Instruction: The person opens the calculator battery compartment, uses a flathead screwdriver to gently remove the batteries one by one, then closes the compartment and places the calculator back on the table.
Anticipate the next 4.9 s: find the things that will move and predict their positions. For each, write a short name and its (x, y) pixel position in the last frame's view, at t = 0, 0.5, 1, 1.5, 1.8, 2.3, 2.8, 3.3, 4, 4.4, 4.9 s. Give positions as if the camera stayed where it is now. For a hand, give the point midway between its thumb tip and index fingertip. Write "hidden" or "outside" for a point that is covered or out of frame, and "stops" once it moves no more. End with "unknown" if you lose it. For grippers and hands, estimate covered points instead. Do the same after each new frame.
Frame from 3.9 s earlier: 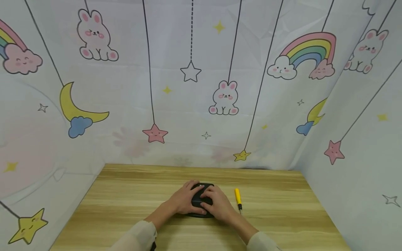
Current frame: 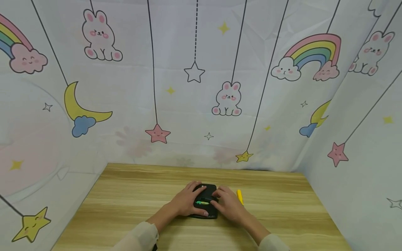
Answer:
black battery cover: (210, 199) (216, 197) (219, 196) (221, 194) (222, 194) (225, 194) (224, 197) stops
right hand: (207, 198) (211, 196) (214, 195) (216, 193) (218, 193) (220, 193) (221, 196) (221, 196) (221, 195) (222, 195) (226, 192)

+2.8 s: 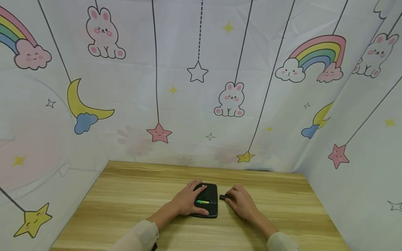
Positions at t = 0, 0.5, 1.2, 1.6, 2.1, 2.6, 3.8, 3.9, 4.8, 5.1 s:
right hand: (222, 196) (222, 196) (222, 195) (223, 195) (227, 192) (232, 190) (237, 193) (237, 194) (238, 195) (236, 191)

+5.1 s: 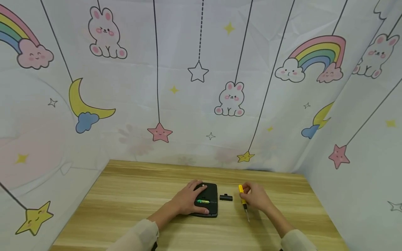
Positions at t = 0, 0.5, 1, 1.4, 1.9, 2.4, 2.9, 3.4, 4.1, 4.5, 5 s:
yellow-handled screwdriver: (243, 199) (240, 197) (236, 195) (235, 192) (232, 191) (229, 188) (226, 187) (223, 188) (219, 188) stops
right hand: (236, 191) (233, 189) (231, 187) (230, 186) (228, 184) (225, 182) (222, 182) (220, 183) (215, 184) (209, 187) (212, 184)

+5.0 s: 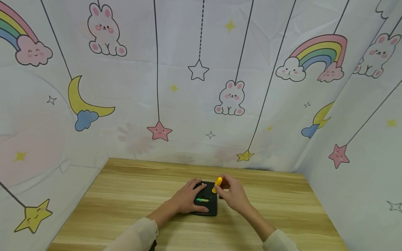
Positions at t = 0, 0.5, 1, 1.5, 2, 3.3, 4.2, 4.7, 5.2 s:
yellow-handled screwdriver: (215, 188) (223, 188) (227, 189) (220, 188) (227, 188) (228, 182) (235, 180) (240, 181) (244, 182)
right hand: (211, 183) (220, 183) (224, 184) (217, 184) (225, 184) (228, 176) (232, 172) (236, 172) (240, 173)

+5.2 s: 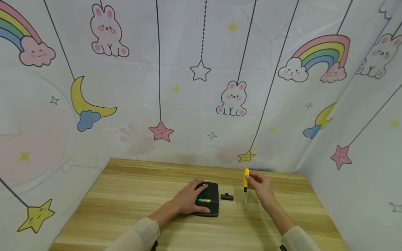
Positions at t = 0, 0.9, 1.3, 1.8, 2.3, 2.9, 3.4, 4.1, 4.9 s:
yellow-handled screwdriver: (246, 183) (247, 189) (246, 192) (245, 197) stops
right hand: (242, 174) (243, 179) (241, 182) (239, 188) (240, 191) (240, 193) (239, 193) (241, 192) (235, 188)

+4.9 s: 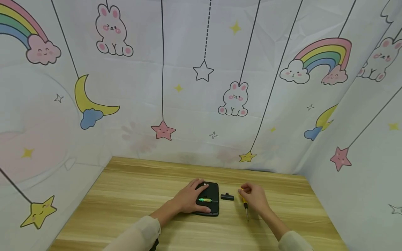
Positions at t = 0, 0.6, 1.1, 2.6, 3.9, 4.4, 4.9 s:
right hand: (235, 188) (229, 190) (222, 192) (210, 193) (202, 198) stops

